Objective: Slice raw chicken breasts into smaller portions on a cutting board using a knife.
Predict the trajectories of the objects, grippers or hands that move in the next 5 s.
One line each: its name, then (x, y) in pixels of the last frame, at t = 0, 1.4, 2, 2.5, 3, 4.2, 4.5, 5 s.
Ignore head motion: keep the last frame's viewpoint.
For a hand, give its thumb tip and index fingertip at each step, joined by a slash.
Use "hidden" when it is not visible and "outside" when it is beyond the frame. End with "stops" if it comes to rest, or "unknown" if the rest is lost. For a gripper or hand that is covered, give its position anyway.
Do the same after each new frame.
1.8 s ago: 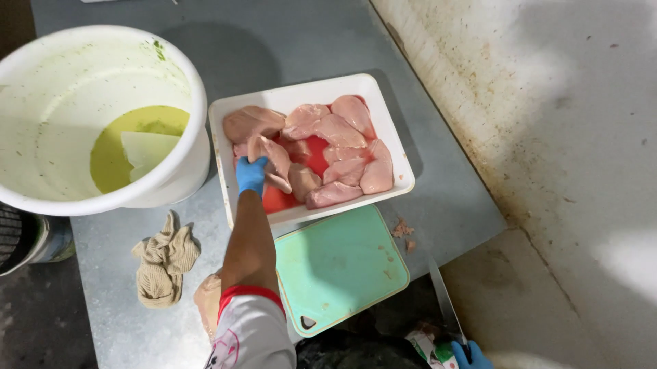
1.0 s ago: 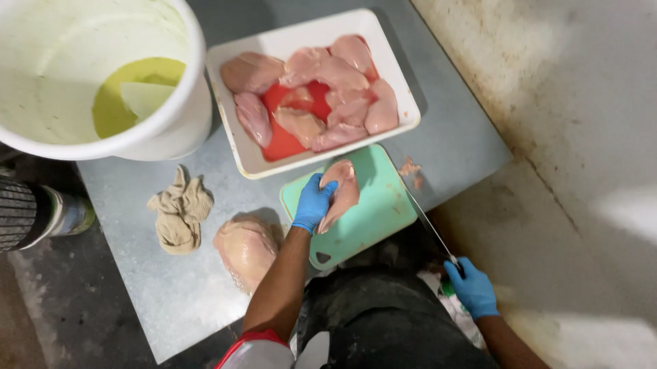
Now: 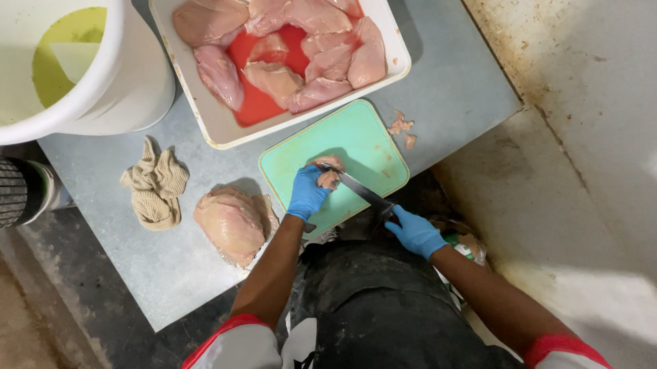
kitchen knife: (364, 192) (402, 173) (388, 175) (385, 174) (382, 196) (395, 217) (392, 199) (382, 183)
raw chicken breast: (324, 168) (295, 172) stops
small chicken strip: hidden (361, 145) (361, 147) (361, 147) (361, 147) (363, 166) (361, 154) (358, 171)
left hand: (323, 171)/(331, 167) (363, 170)/(362, 145) (379, 161)/(369, 132) (375, 163)/(368, 137) (376, 163)/(369, 137) (368, 147)/(367, 149) (350, 179)/(351, 179) (352, 153)/(355, 146)
right hand: (386, 223)/(392, 217) (411, 203)/(409, 201) (402, 204)/(396, 222) (395, 198)/(394, 219) (396, 213)/(398, 233) (419, 239)/(417, 248) (409, 223)/(407, 239) (394, 206)/(393, 228)

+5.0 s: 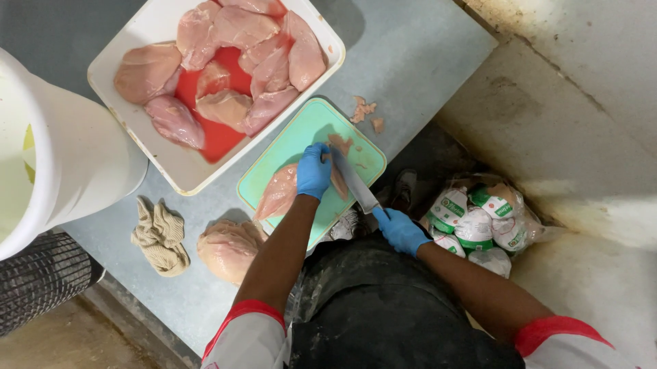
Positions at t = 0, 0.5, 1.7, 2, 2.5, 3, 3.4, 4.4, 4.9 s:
kitchen knife: (358, 188) (360, 170) (393, 191) (398, 174) (407, 159) (417, 158) (399, 165) (370, 178) (348, 158)
raw chicken breast: (278, 192) (278, 192) (278, 192) (278, 192) (278, 192) (278, 192) (299, 184) (334, 166) (321, 172)
small chicken strip: (338, 176) (336, 171) (221, 256) hidden hidden hidden hidden hidden hidden
left hand: (325, 161)/(327, 153) (328, 159)/(322, 153) (208, 264)/(210, 249) (322, 181)/(308, 161) (358, 151)/(360, 144) (291, 260)/(277, 240) (297, 213)/(275, 179) (326, 199)/(320, 172) (336, 175)/(333, 145)
right hand: (375, 208)/(381, 229) (380, 193)/(393, 204) (419, 208)/(440, 218) (420, 203)/(438, 200) (428, 193)/(441, 201) (438, 190)/(449, 196) (422, 196)/(437, 202) (389, 202)/(394, 224) (365, 178)/(373, 206)

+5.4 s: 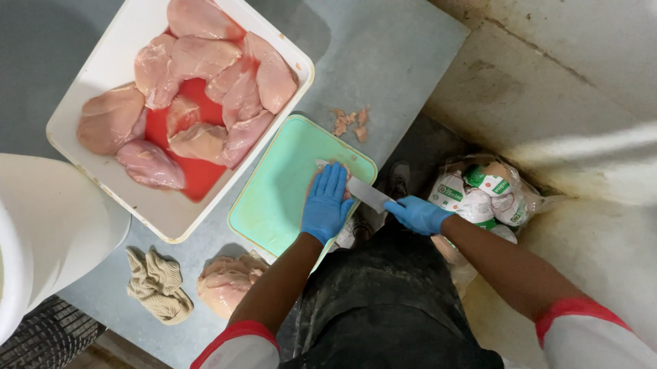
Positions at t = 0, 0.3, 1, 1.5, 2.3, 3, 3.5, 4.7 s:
kitchen knife: (368, 194) (359, 193) (353, 216) (361, 266) (381, 205) (345, 184) (353, 204) (343, 235)
thin chicken slice: hidden hidden hidden hidden (288, 254) (274, 235) stops
left hand: (353, 200)/(346, 171) (355, 199)/(349, 170) (356, 198)/(350, 169) (350, 190)/(354, 166) (297, 213)/(293, 196) (349, 218)/(341, 188) (349, 216)/(345, 189) (353, 211)/(347, 180)
right hand: (382, 203)/(403, 222) (371, 198)/(390, 216) (360, 217)/(382, 231) (385, 265)/(405, 272) (400, 230)/(408, 252) (362, 202)/(377, 226) (362, 211)/(383, 227) (350, 237)/(372, 250)

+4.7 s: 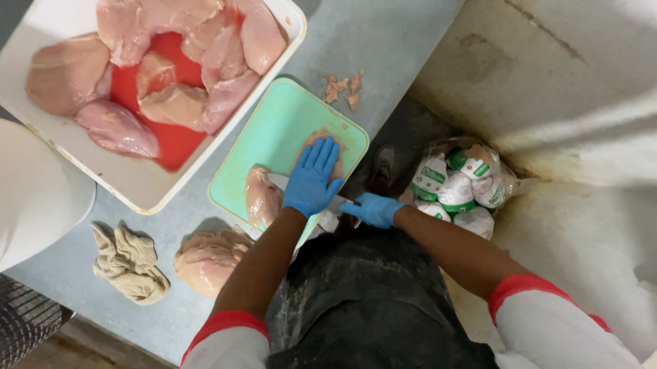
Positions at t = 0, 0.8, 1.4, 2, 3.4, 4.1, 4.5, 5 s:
kitchen knife: (333, 203) (373, 202) (378, 181) (356, 165) (343, 196) (343, 228) (349, 250) (381, 210)
thin chicken slice: hidden (331, 145) (257, 201) stops
left hand: (343, 179)/(338, 147) (321, 155)/(322, 147) (298, 181)/(293, 162) (344, 191)/(335, 158) (340, 187)/(339, 159) (341, 186)/(340, 156) (330, 180)/(337, 157) (313, 177)/(316, 172)
right hand: (340, 205)/(362, 218) (399, 217)/(414, 220) (394, 202)/(404, 225) (372, 186)/(388, 208) (349, 201)/(374, 215) (353, 233)/(377, 247) (375, 256)/(397, 262) (401, 234)/(418, 243)

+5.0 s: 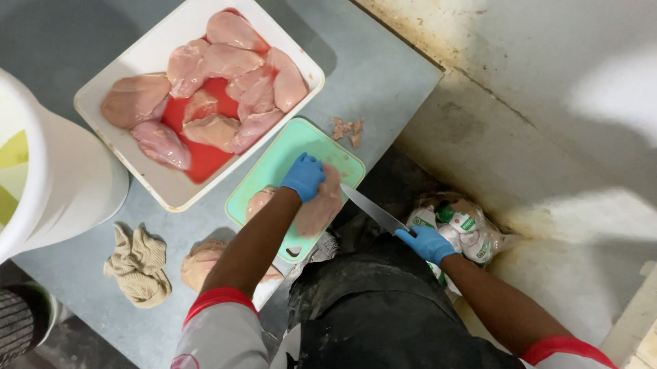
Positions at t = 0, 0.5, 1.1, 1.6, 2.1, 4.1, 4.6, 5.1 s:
kitchen knife: (377, 212) (355, 207) (367, 205) hidden hidden hidden (394, 139) (398, 144)
raw chicken breast: (231, 60) (231, 60) (231, 60) hidden hidden (152, 20) (191, 95) (314, 157)
thin chicken slice: (327, 178) (289, 254) (272, 234) hidden hidden hidden hidden hidden
left hand: (316, 186)/(319, 183) (281, 271)/(289, 261) (281, 209)/(279, 193) unknown
right hand: (394, 234)/(410, 247) (373, 227)/(386, 240) (383, 223)/(394, 226) unknown

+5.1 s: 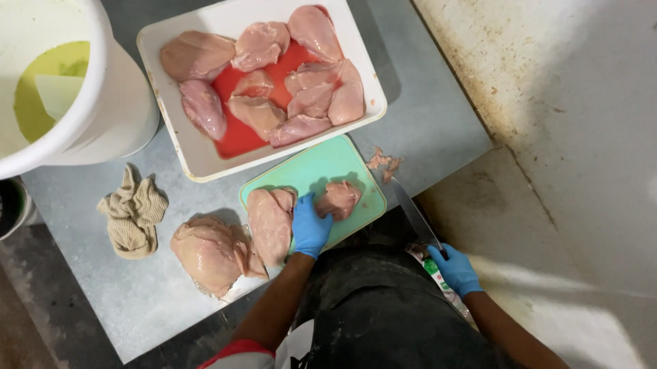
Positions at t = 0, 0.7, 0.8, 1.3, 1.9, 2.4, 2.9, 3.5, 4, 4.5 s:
kitchen knife: (417, 219) (407, 228) (395, 216) (389, 220) (371, 201) (387, 205) (407, 202) (393, 183) (390, 189) (396, 201)
raw chicken breast: (338, 200) (344, 211) (343, 213) (347, 206) (347, 195) (343, 182) (324, 162) (331, 154) stops
small chicken piece: hidden hidden hidden hidden (324, 214) (358, 200) (363, 148) (369, 153) (379, 147) (379, 147)
left hand: (329, 214)/(314, 194) (340, 225)/(343, 227) (336, 230)/(341, 230) (348, 217)/(349, 213) (335, 227)/(327, 218) (365, 210)/(367, 193) (353, 165)/(357, 137) (368, 186)/(365, 177) (378, 167)/(376, 143) (374, 166)/(374, 143)
right hand: (426, 247)/(434, 248) (421, 244)/(425, 244) (418, 247)/(426, 236) (409, 254)/(420, 249) (388, 230)/(398, 230) (395, 235)/(404, 227) (404, 241)/(415, 240) (406, 213)/(400, 226) (400, 219)/(396, 231) (409, 232)/(417, 238)

